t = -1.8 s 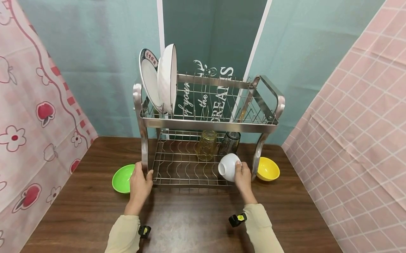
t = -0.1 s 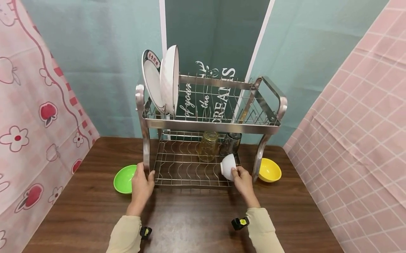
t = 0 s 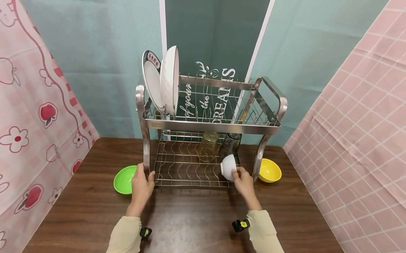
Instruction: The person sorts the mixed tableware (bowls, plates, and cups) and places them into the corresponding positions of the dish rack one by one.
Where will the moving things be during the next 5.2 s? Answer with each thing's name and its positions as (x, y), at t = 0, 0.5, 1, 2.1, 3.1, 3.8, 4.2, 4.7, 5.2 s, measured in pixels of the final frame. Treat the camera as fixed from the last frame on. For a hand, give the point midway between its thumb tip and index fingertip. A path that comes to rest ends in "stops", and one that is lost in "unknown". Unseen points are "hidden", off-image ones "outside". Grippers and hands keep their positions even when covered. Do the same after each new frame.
right hand: (238, 172) (240, 178) (242, 183) (259, 190) (269, 179) (266, 178) (268, 180) stops

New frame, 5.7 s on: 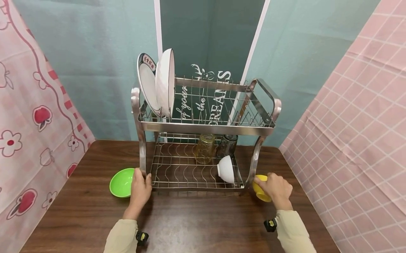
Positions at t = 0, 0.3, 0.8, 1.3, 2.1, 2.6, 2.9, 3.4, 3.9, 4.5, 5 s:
yellow bowl: (262, 188) (263, 191) (262, 198) (257, 201) (246, 198) (238, 190) (233, 183) (225, 177) (218, 174) (215, 172) (213, 170)
right hand: (266, 181) (267, 183) (266, 189) (262, 192) (256, 192) (253, 189) (247, 187) (236, 179) (227, 179) (220, 179) (219, 175)

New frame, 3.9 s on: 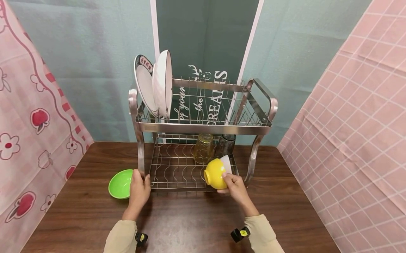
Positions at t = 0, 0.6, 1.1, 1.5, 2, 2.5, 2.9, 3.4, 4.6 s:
right hand: (225, 179) (218, 179) (217, 175) (220, 171) (224, 170) (225, 174) (226, 177) (227, 179) (230, 184)

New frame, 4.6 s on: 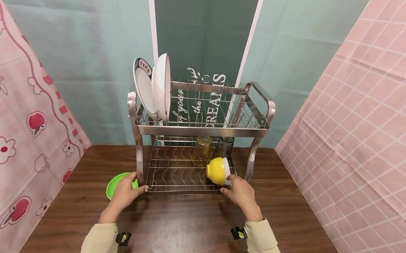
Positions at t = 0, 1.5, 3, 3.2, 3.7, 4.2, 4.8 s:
green bowl: (119, 186) (119, 186) (122, 188) (118, 185) (116, 187) (115, 196) (126, 202)
left hand: (145, 185) (121, 191) (109, 196) (103, 193) (99, 195) (96, 199) (110, 201)
right hand: (229, 186) (245, 182) (254, 177) stops

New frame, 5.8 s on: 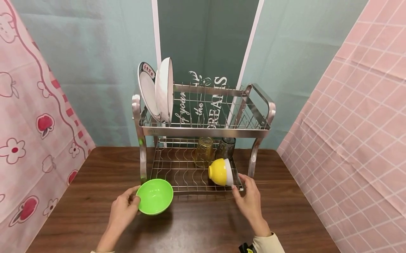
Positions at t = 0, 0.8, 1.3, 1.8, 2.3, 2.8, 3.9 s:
green bowl: (155, 197) (171, 189) (176, 188) (181, 188) (187, 187) (186, 188) (193, 187)
left hand: (140, 194) (158, 187) (165, 185) (171, 186) (175, 187) (174, 187) (157, 184)
right hand: (241, 182) (215, 189) (206, 192) (195, 200) (193, 207) (192, 207) (200, 199)

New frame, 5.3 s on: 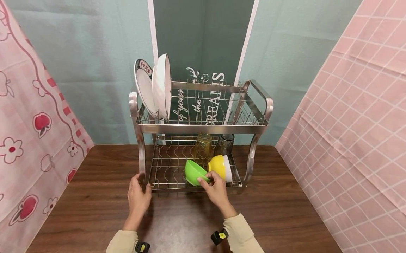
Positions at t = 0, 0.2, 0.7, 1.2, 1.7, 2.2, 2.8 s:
green bowl: (195, 174) (196, 173) (196, 170) (200, 169) (202, 169) (204, 168) hidden
right hand: (205, 182) (206, 181) (207, 181) (210, 179) stops

